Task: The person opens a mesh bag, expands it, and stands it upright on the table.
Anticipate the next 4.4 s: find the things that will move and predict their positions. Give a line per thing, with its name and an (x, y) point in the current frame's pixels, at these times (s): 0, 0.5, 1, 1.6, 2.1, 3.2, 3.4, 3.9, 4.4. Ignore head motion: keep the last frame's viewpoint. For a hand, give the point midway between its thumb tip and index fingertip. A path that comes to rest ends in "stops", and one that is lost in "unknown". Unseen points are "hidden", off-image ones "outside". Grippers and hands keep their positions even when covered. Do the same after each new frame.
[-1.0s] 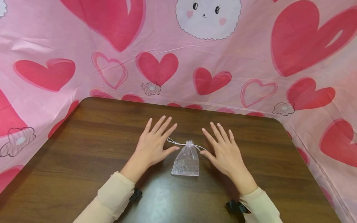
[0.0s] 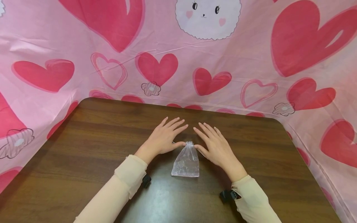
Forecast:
sheer white mesh drawstring bag: (186, 162) (186, 162) (187, 162) (187, 161) (187, 165) (187, 169) (192, 170) (188, 172) (182, 171)
left hand: (187, 136) (187, 139) (187, 144) (187, 148) (188, 149) (187, 153) (187, 154) (187, 156) (186, 158)
right hand: (195, 138) (194, 141) (192, 145) (192, 148) (194, 151) (195, 152) (195, 154) (195, 154) (194, 158)

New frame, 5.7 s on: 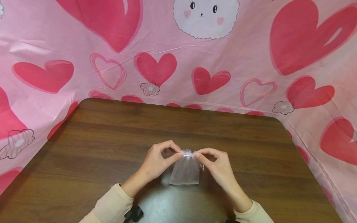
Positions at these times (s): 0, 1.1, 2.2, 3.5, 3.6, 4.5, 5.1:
sheer white mesh drawstring bag: (186, 169) (187, 170) (189, 171) (188, 173) (189, 173) (187, 173) (188, 177)
left hand: (182, 156) (179, 156) (178, 155) (175, 157) (175, 157) (172, 155) (173, 158)
right hand: (195, 155) (199, 156) (204, 156) (203, 158) stops

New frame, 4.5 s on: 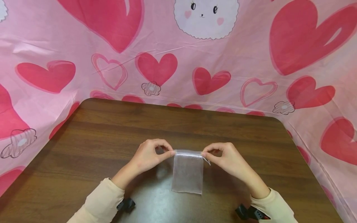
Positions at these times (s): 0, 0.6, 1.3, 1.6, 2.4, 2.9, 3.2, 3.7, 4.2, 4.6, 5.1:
sheer white mesh drawstring bag: (188, 172) (188, 176) (187, 165) (186, 163) (186, 160) (189, 156) (191, 151) (189, 150) (188, 145) (190, 150) (192, 153)
right hand: (202, 157) (203, 158) (203, 154) (203, 153) (198, 164) (202, 157) (204, 154) (203, 153) (200, 159) (203, 156) (204, 153)

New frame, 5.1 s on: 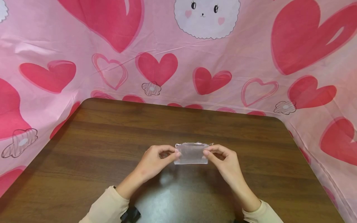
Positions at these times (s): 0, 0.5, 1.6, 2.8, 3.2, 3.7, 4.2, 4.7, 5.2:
sheer white mesh drawstring bag: (192, 154) (189, 154) (189, 158) (191, 158) (190, 164) (190, 166) (187, 157) (186, 163) (188, 160)
left hand: (180, 156) (177, 153) (177, 153) (183, 156) (187, 156) (188, 166) (184, 156) (191, 160) (188, 158)
right hand: (205, 153) (201, 158) (205, 156) (199, 155) (195, 159) (194, 158) (200, 154) (191, 159) (192, 158)

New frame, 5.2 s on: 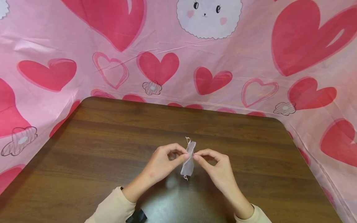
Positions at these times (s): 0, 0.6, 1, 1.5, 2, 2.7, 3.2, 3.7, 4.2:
sheer white mesh drawstring bag: (189, 159) (191, 158) (190, 157) (191, 160) (193, 164) (192, 164) (193, 166) (190, 159) (190, 161)

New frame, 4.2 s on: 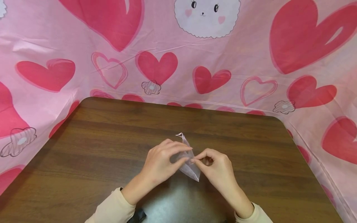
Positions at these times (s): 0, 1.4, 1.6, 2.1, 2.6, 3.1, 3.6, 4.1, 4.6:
sheer white mesh drawstring bag: (188, 160) (185, 161) (186, 163) (186, 163) (184, 164) (186, 164) (190, 162) (188, 169) (188, 169)
left hand: (190, 156) (184, 159) (185, 159) (187, 164) (182, 157) (184, 156) (186, 156) (193, 165) (188, 162)

